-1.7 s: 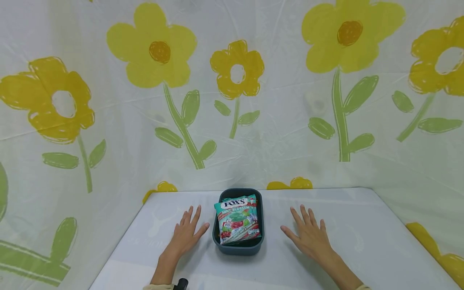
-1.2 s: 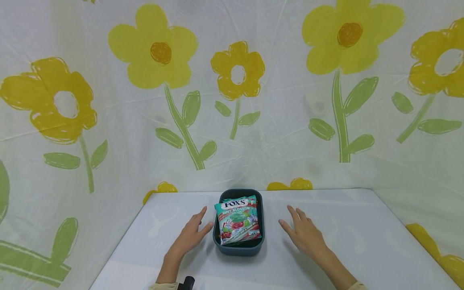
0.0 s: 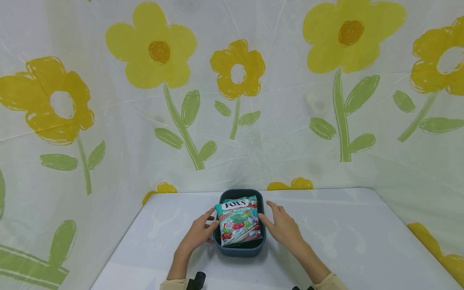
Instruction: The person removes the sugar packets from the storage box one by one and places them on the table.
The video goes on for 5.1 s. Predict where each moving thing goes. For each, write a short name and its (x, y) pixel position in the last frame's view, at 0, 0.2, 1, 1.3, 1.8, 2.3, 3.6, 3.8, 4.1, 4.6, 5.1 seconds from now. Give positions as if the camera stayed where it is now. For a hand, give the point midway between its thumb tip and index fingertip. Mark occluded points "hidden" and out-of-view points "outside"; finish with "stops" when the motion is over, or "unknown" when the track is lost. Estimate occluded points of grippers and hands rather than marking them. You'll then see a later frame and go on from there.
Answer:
right hand: (262, 210) (260, 209) (248, 207) (245, 209) (241, 214) (242, 211) (239, 210) (240, 211) (239, 210) (239, 211) (244, 208)

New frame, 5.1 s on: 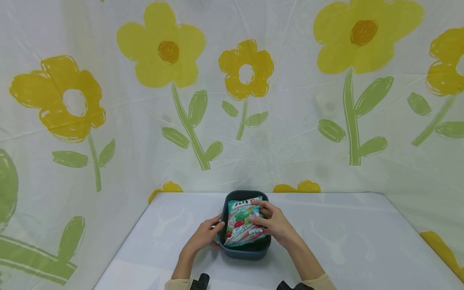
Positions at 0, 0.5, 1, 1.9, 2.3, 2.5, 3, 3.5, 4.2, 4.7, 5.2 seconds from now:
teal Fox's mint candy packet: (244, 222) (248, 222) (252, 220) (261, 219) (264, 217) (267, 215) (276, 212) (284, 208) (294, 208) (294, 211) (292, 213)
right hand: (249, 210) (256, 211) (260, 211) (270, 209) (275, 206) (278, 205) (287, 201) (297, 198) (310, 197) (309, 201) (306, 203)

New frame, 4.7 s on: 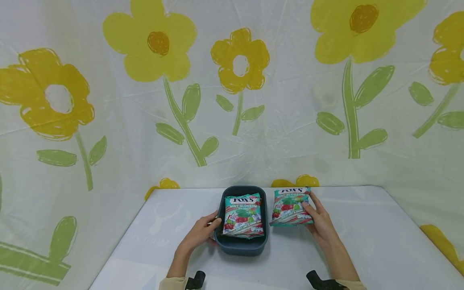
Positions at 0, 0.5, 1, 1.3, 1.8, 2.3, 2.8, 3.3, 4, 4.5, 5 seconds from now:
teal Fox's mint candy packet: (291, 207) (289, 209) (286, 212) stops
right hand: (307, 197) (303, 199) (298, 201) (298, 200) (296, 201) (295, 205) (294, 212) (292, 216) (291, 221) (292, 225) (285, 221)

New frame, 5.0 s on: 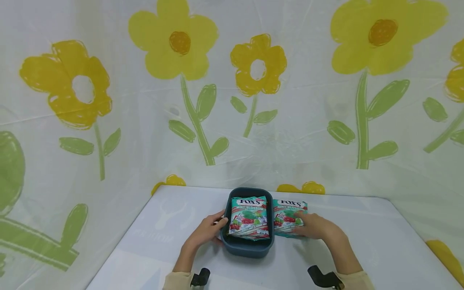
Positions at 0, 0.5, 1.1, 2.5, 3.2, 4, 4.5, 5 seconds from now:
right hand: (291, 225) (286, 222) (280, 219) (256, 211) (247, 211) stops

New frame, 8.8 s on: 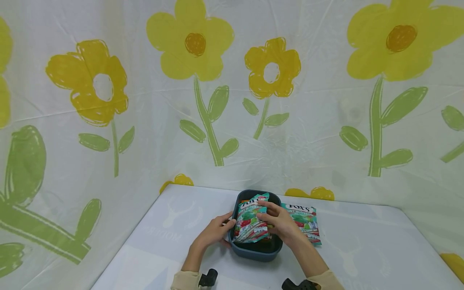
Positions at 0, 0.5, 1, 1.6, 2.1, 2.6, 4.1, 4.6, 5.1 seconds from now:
teal Fox's mint candy packet: (252, 219) (253, 218) (256, 217) (263, 216) (271, 217) (282, 219) (313, 217) (326, 217) (337, 219)
right hand: (257, 208) (259, 208) (263, 205) (272, 205) (281, 206) (293, 208) (329, 207) (342, 207) (354, 210)

